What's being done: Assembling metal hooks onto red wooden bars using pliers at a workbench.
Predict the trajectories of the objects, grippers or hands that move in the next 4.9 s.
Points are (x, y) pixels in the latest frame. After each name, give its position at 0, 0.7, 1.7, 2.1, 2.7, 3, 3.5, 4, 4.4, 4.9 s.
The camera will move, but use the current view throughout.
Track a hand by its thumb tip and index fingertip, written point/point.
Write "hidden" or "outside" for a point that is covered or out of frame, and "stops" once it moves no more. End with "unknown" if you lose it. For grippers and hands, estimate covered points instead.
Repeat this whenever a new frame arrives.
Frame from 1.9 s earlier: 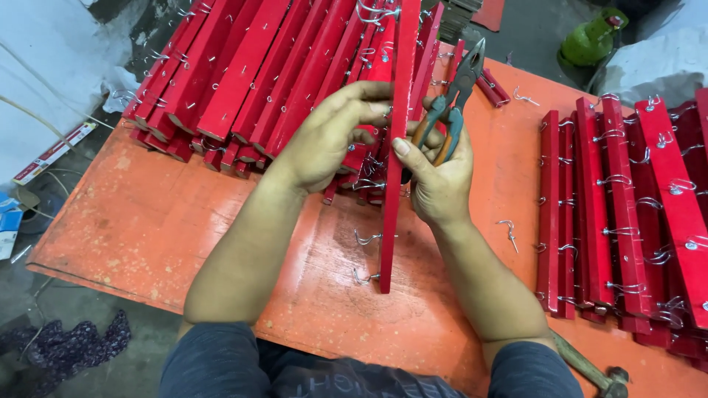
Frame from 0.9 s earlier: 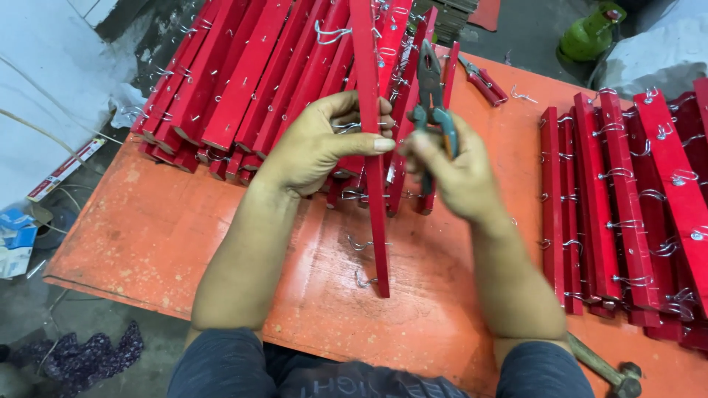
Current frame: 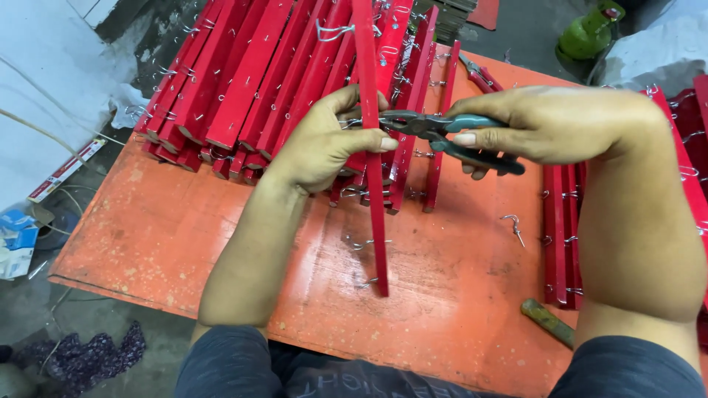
pliers with teal and orange handles: (445, 133) (409, 156) (379, 122) (389, 109) (434, 90) (439, 95) (416, 103) (419, 99) (413, 100) (419, 104)
red wooden bar with metal hooks: (371, 124) (361, 117) (339, 103) (353, 94) (405, 93) (408, 86) (394, 88) (395, 87) (386, 90) (394, 93)
left hand: (394, 144)/(385, 108) (382, 133)/(374, 98) (352, 84)/(341, 61) (345, 76)/(335, 46) (358, 84)/(358, 82) (372, 104)/(379, 103) (382, 153)/(379, 105) (396, 150)/(387, 107) (397, 152)/(392, 107) (388, 156)/(383, 113)
right hand: (459, 139)/(459, 161) (427, 139)/(422, 194) (356, 170)/(363, 138) (359, 158)/(373, 122) (397, 136)/(419, 106) (396, 137)/(416, 99) (380, 150)/(399, 108) (383, 150)/(405, 103) (380, 155)/(401, 106) (383, 157)/(404, 108)

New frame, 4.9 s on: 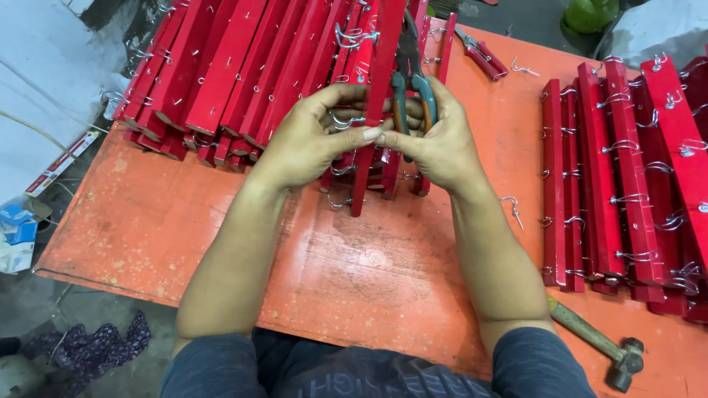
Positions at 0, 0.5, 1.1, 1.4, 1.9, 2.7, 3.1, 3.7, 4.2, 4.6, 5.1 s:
pliers with teal and orange handles: (409, 77) (411, 119) (409, 147) (409, 146) (401, 146) (377, 165) (393, 125) (452, 75) (467, 70) (471, 93) (450, 82)
red wooden bar with metal hooks: (382, 66) (342, 66) (334, 73) (337, 74) (325, 72) (326, 69) (326, 84) (393, 85) (424, 101) (454, 65) (413, 107)
left hand: (377, 135)/(371, 89) (363, 144)/(357, 93) (366, 154)/(358, 115) (367, 153)/(359, 120) (358, 149)/(353, 108) (357, 139)/(347, 95) (332, 89)/(337, 57) (345, 92)/(297, 52) (350, 124)/(339, 75) (402, 147)/(371, 113) (379, 115)/(376, 87)
right hand: (373, 137)/(394, 83) (425, 135)/(408, 126) (421, 161)/(411, 153) (425, 159)/(411, 153) (412, 140)/(417, 165) (374, 172)/(374, 195) (382, 154)/(381, 144) (451, 101)/(407, 86) (499, 82)/(427, 80) (457, 87)/(452, 84) (428, 86)/(421, 85)

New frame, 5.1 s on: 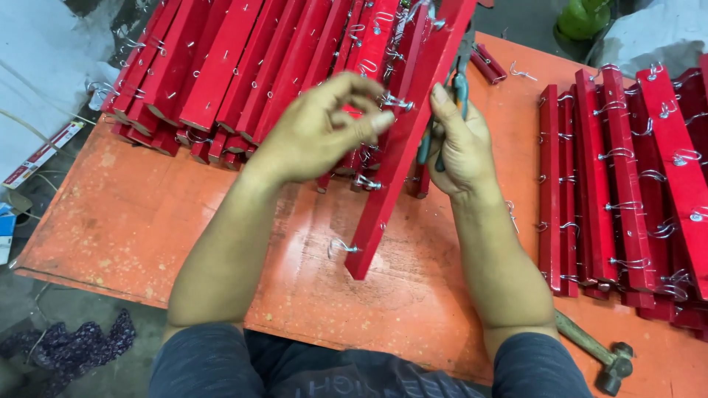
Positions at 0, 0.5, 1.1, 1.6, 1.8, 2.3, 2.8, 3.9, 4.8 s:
pliers with teal and orange handles: (457, 86) (416, 99) (385, 114) (360, 130) (357, 132) (353, 134) (383, 144) (384, 137) (356, 164)
red wooden bar with metal hooks: (418, 111) (386, 135) (360, 148) (340, 167) (339, 171) (332, 172) (326, 181) stops
left hand: (386, 118)/(383, 89) (346, 71)/(360, 29) (318, 73)/(329, 35) (243, 25)/(337, 28) (256, 30)/(336, 27) (289, 38)/(323, 51) (315, 58)/(333, 38) (336, 91)/(337, 45) (309, 58)/(326, 36)
right hand: (435, 89)/(427, 88) (394, 116)/(390, 117) (362, 140)/(370, 141) (341, 162)/(344, 158) (338, 167)/(341, 159) (332, 168)/(344, 163) (390, 151)/(386, 169) (392, 140)/(403, 163) (364, 167)/(346, 181)

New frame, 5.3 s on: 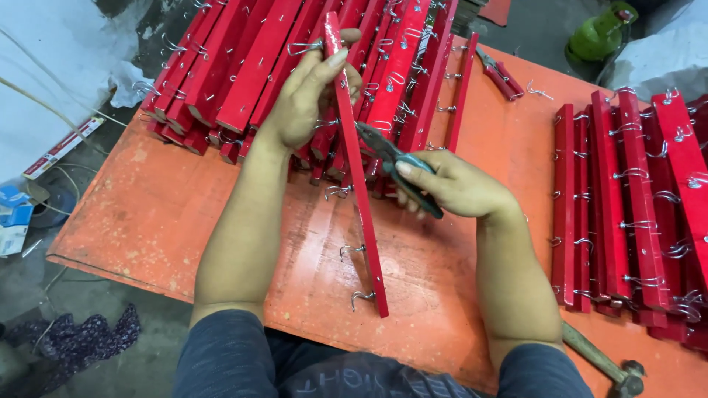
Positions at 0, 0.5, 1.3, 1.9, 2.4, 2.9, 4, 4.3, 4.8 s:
pliers with teal and orange handles: (396, 161) (394, 100) (402, 102) (395, 113) (385, 134) (400, 134) (424, 126) (427, 126) (394, 161)
red wooden bar with metal hooks: (358, 179) (370, 177) (372, 182) (367, 196) (368, 222) (367, 230) (371, 243) stops
left hand: (341, 58)/(362, 38) (337, 45)/(361, 30) (285, 14)/outside outside/(365, 20) (343, 26)/(366, 67) (333, 34)/(365, 76) (369, 62)/(376, 95) (369, 63)/(380, 92) (360, 62)/(368, 94)
right hand: (401, 166)/(401, 194) (356, 143)/(374, 130) (364, 147)/(380, 130) (359, 159)/(378, 140) (362, 173)/(382, 169) (397, 144)/(395, 161) (436, 130)/(414, 136) (433, 129)/(422, 144) (408, 141)/(393, 189)

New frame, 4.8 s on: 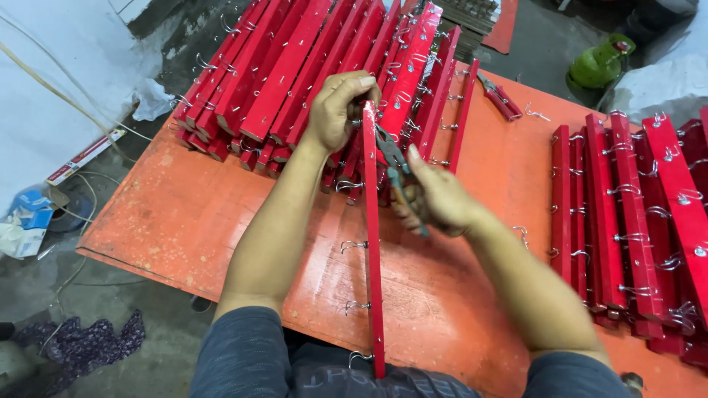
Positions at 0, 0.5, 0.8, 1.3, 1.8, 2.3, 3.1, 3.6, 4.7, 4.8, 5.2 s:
pliers with teal and orange handles: (398, 168) (392, 185) (390, 222) (447, 198) (513, 114) (488, 108) (484, 131) (587, 191) (620, 219) (620, 224) (665, 221)
red wooden bar with metal hooks: (373, 241) (369, 237) (365, 230) (402, 200) (464, 144) (455, 135) stops
left hand: (369, 79)/(375, 107) (343, 62)/(373, 93) (312, 51)/(357, 83) (357, 62)/(372, 66) (446, 142)/(443, 125) (458, 161)/(448, 149) (465, 180)/(449, 168) (558, 210)/(541, 205) (572, 208)/(564, 194) (572, 209)/(567, 196) (596, 203)/(594, 195)
right hand: (411, 150)/(397, 194) (395, 186)/(382, 204) (362, 263)/(387, 246) (415, 229)/(426, 210) (478, 139)/(486, 134) (465, 129)/(475, 132) (471, 150)/(478, 148) (582, 220)/(591, 215) (621, 257)/(642, 249) (613, 260)/(643, 249) (694, 255)/(690, 253)

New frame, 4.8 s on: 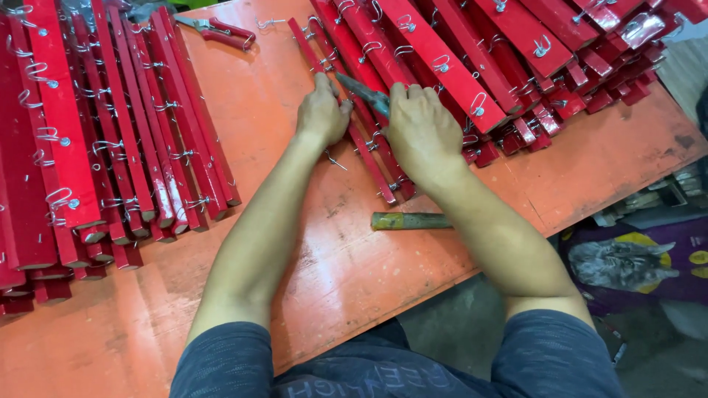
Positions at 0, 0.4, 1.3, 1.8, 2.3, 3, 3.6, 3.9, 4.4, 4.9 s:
pliers with teal and orange handles: (370, 96) (393, 69) (493, 83) (516, 80) (499, 91) (337, 30) (116, 115) (34, 174) (41, 176) (66, 177)
red wooden bar with metal hooks: (420, 39) (420, 39) (428, 45) (426, 40) (407, 19) (296, 112) (169, 189) (133, 234) (135, 241) (147, 251)
left hand: (345, 102)/(334, 93) (351, 85)/(345, 79) (435, 52)/(420, 44) (440, 46)/(419, 41) (415, 45)/(398, 35) (272, 167)/(265, 139) (70, 261)/(81, 242) outside outside outside
right hand: (390, 132)/(400, 106) (431, 85)/(429, 84) (488, 118)/(510, 106) (483, 116)/(497, 103) (455, 133)/(468, 118) (288, 39)/(301, 62) (84, 160)/(118, 153) (20, 228)/(57, 216) (37, 237)/(75, 219) (61, 241)/(80, 208)

